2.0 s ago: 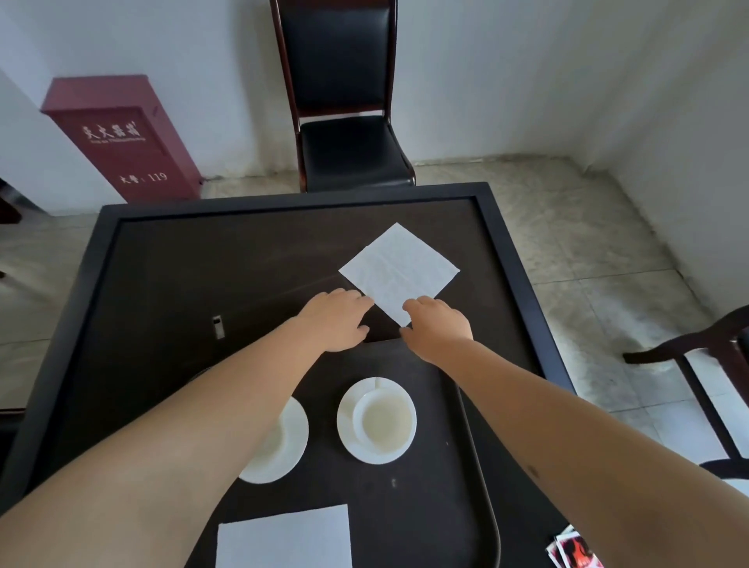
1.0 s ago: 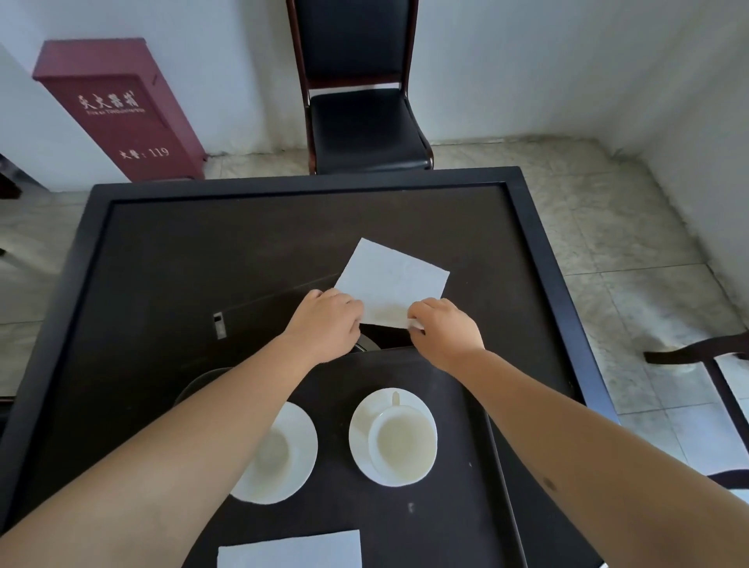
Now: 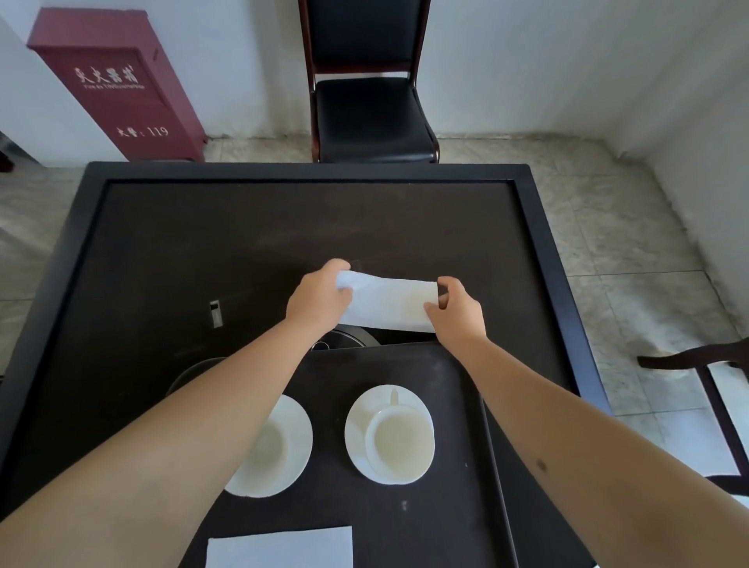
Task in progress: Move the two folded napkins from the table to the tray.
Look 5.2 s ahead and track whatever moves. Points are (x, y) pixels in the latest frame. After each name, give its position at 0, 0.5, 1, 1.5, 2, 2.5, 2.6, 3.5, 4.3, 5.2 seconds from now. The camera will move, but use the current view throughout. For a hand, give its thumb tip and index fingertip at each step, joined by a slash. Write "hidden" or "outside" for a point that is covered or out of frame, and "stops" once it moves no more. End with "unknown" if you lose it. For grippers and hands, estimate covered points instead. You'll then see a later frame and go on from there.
white paper napkin: (387, 302) (381, 302) (377, 298) (362, 338) (347, 507) outside outside outside outside outside
left hand: (344, 287)/(344, 268) (356, 326)/(356, 322) (347, 311)/(343, 316) (317, 314)/(316, 311) (272, 500)/(283, 481) outside outside outside outside outside
right hand: (430, 303)/(441, 278) (409, 328)/(412, 313) (409, 323)/(406, 311) (410, 321)/(401, 314) (400, 477)/(393, 469) outside outside outside (349, 553)/(348, 556) outside

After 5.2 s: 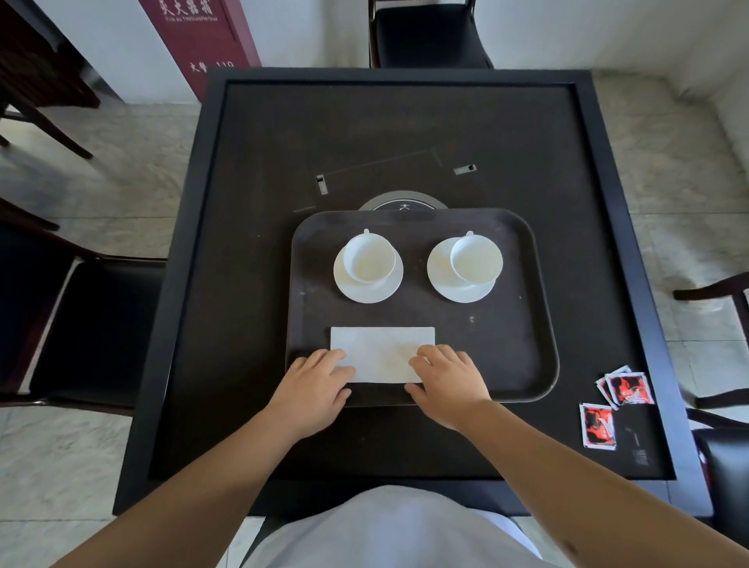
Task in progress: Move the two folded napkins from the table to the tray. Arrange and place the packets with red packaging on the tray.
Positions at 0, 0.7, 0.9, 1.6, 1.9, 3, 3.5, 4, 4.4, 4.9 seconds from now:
stack of red packets: (598, 426) (598, 426) (598, 426) (598, 426) (606, 427) (587, 422) (566, 406) (590, 400) (572, 398) (575, 408)
loose bunch of red packets: (626, 388) (626, 388) (626, 388) (626, 388) (626, 388) (626, 388) (626, 388) (612, 390) (620, 414) (593, 408)
left hand: (348, 386)/(353, 369) (360, 408)/(364, 371) (384, 410)/(389, 372) (590, 445)/(586, 407) (607, 438)/(600, 402) (592, 426)/(588, 414) (571, 409)/(566, 399) (593, 402)/(588, 392) (577, 401)/(570, 391) (582, 404)/(583, 396)
right hand: (408, 380)/(411, 360) (418, 409)/(427, 372) (439, 430)/(454, 391) (610, 455)/(609, 426) (630, 465)/(622, 438) (611, 418)/(611, 422) (610, 386)/(605, 381) (630, 401)/(626, 373) (633, 404)/(619, 392) (612, 401)/(621, 402)

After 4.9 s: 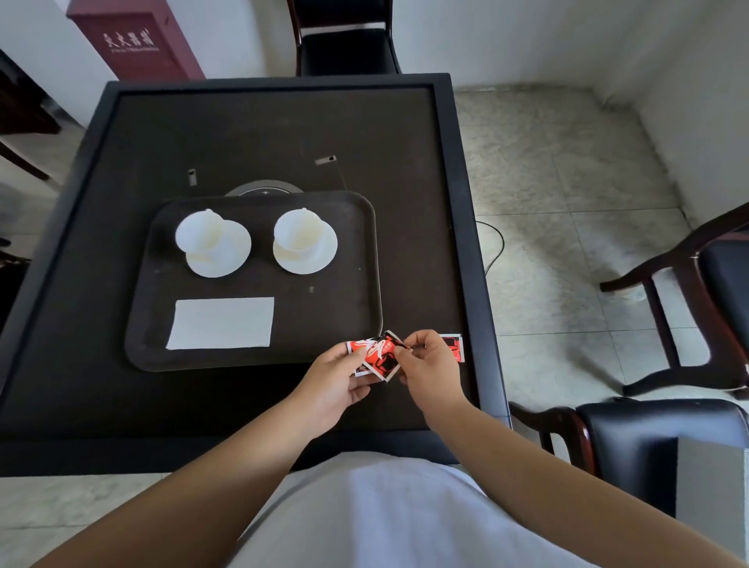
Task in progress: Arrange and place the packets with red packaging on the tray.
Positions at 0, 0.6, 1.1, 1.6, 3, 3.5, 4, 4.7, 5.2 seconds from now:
stack of red packets: (365, 356) (354, 362) (350, 363) (351, 359) (353, 350) (329, 364) (309, 346) (322, 322) (324, 322)
single red packet: (452, 348) (452, 348) (452, 348) (436, 348) hidden hidden hidden hidden hidden
left hand: (365, 350)/(372, 345) (347, 359)/(356, 352) (346, 356)/(351, 352) (345, 354)/(349, 352) (348, 352)/(350, 340) (323, 361)/(320, 344) (296, 340)/(299, 332) (308, 319)/(308, 316) (304, 320)/(307, 312)
right hand: (396, 347)/(401, 347) (368, 351)/(364, 350) (365, 359)/(367, 356) (451, 353)/(437, 326) (368, 350)/(377, 349) (345, 355)/(343, 350) (322, 339)/(323, 339) (337, 318)/(337, 315) (337, 317)/(339, 319)

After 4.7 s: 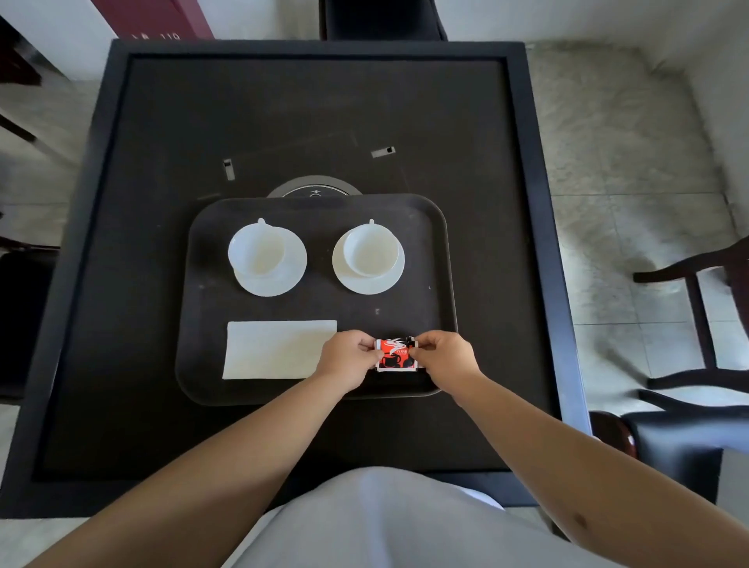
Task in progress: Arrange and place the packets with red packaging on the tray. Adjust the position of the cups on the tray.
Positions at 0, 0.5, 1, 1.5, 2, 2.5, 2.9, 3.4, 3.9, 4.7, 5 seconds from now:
left hand: (380, 349)/(377, 344) (373, 348)/(375, 338) (372, 346)/(373, 338) (363, 337)/(351, 308) (348, 294)/(337, 253) (359, 270)/(348, 243) (350, 264)/(353, 232) (356, 270)/(347, 250) (363, 276)/(348, 258) (340, 249)/(343, 238) (342, 253)/(349, 234)
right hand: (411, 349)/(411, 346) (409, 346)/(414, 350) (410, 347)/(416, 351) (402, 344)/(416, 308) (375, 312)/(387, 265) (384, 278)/(367, 218) (364, 283)/(367, 219) (369, 257)/(375, 232) (400, 241)/(390, 244) (383, 258)/(384, 243) (390, 250)/(385, 240)

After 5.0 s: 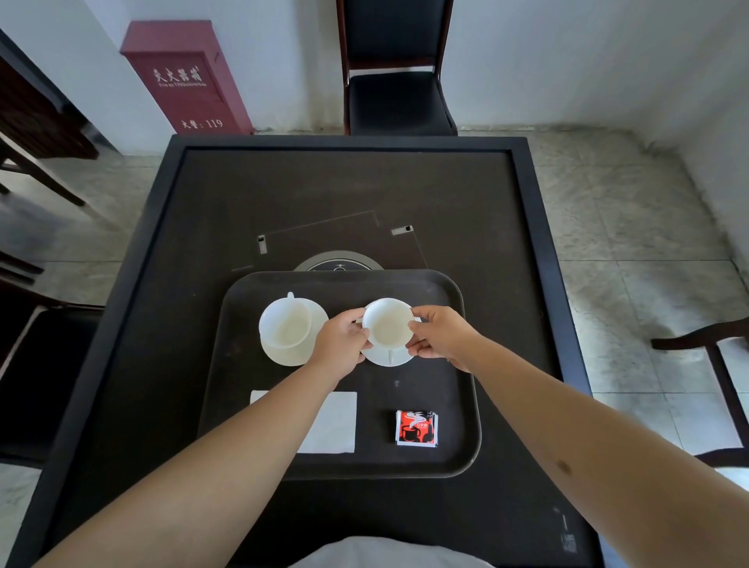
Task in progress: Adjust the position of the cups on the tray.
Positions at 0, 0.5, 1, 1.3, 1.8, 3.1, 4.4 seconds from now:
left hand: (365, 327)/(372, 309) (369, 328)/(375, 310) (368, 331)/(371, 310) (358, 330)/(349, 302) (270, 345)/(265, 317) (258, 337)/(261, 319) (264, 326)/(269, 310)
right hand: (411, 324)/(405, 314) (415, 326)/(409, 319) (414, 330)/(413, 320) (420, 322)/(427, 319) (332, 339)/(341, 309) (305, 303)/(304, 302) (311, 313)/(305, 320)

